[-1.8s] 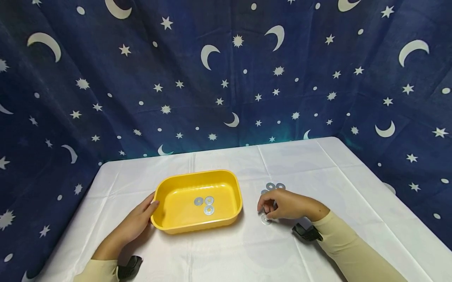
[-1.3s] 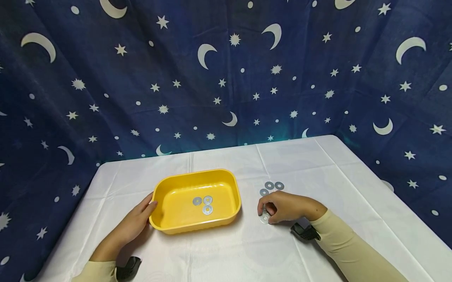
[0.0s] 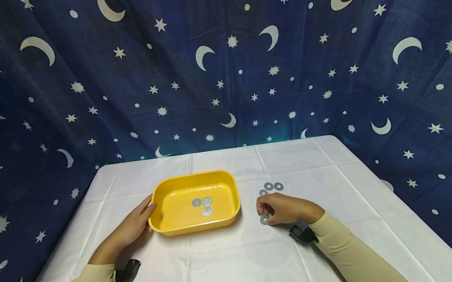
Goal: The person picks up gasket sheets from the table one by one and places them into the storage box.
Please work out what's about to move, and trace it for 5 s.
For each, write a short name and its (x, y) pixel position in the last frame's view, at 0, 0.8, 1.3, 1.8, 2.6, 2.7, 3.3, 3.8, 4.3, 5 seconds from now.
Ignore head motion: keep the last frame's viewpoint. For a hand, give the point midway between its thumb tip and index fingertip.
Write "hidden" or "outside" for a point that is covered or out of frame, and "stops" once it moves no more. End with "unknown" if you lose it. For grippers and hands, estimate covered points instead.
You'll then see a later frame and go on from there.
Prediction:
silver metal washer: (265, 219) (261, 219) (260, 219) (257, 211) (250, 196) (250, 194) (227, 194) (209, 201) (200, 205) (194, 210)
right hand: (268, 220) (264, 220) (263, 218) (259, 210) (253, 197) (251, 195) (228, 194) (210, 201) (200, 206) (193, 210)

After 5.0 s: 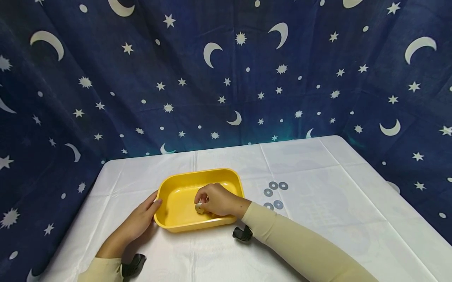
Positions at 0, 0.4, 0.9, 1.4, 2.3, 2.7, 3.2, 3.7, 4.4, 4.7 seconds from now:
right hand: (199, 207) (198, 208) (198, 209) (199, 209) (222, 197) (243, 193) (259, 183) (266, 187) (269, 194) (270, 194)

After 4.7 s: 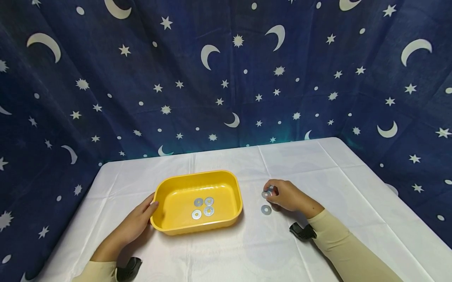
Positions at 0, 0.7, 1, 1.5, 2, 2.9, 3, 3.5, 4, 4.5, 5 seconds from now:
silver metal washer: (266, 194) (266, 195) (266, 195) (267, 196) (267, 196) (266, 197) (266, 197) (264, 196) (257, 189) (239, 188) (225, 189)
right hand: (268, 196) (268, 198) (269, 198) (269, 198) (269, 197) (269, 196) (269, 197) (267, 196) (259, 190) (239, 188) (225, 188)

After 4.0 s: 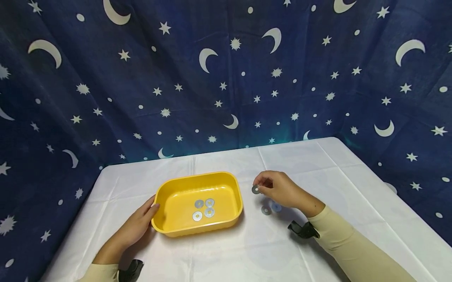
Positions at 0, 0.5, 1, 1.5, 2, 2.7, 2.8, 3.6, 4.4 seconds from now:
silver metal washer: (256, 190) (238, 188) (225, 189) (219, 195) (219, 201) stops
right hand: (258, 190) (238, 188) (225, 189) (218, 194) (218, 200) (219, 202) (219, 202) (214, 196) (247, 191)

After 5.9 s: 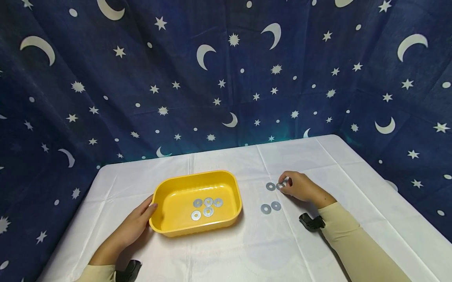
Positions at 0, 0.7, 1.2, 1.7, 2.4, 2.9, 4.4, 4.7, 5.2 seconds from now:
silver metal washer: (281, 186) (283, 187) (282, 186) (280, 186) (253, 186) (238, 188) (213, 209) (216, 211) (217, 211)
right hand: (283, 188) (284, 188) (283, 186) (282, 183) (256, 186) (238, 188) (213, 208) (216, 210) (218, 212)

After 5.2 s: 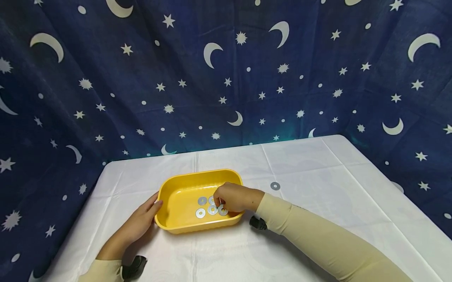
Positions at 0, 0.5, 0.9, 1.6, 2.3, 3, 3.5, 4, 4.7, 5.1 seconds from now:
right hand: (223, 210) (222, 208) (213, 201) (242, 191) (261, 179) (272, 181) (275, 186) (278, 187) (277, 186) (273, 184)

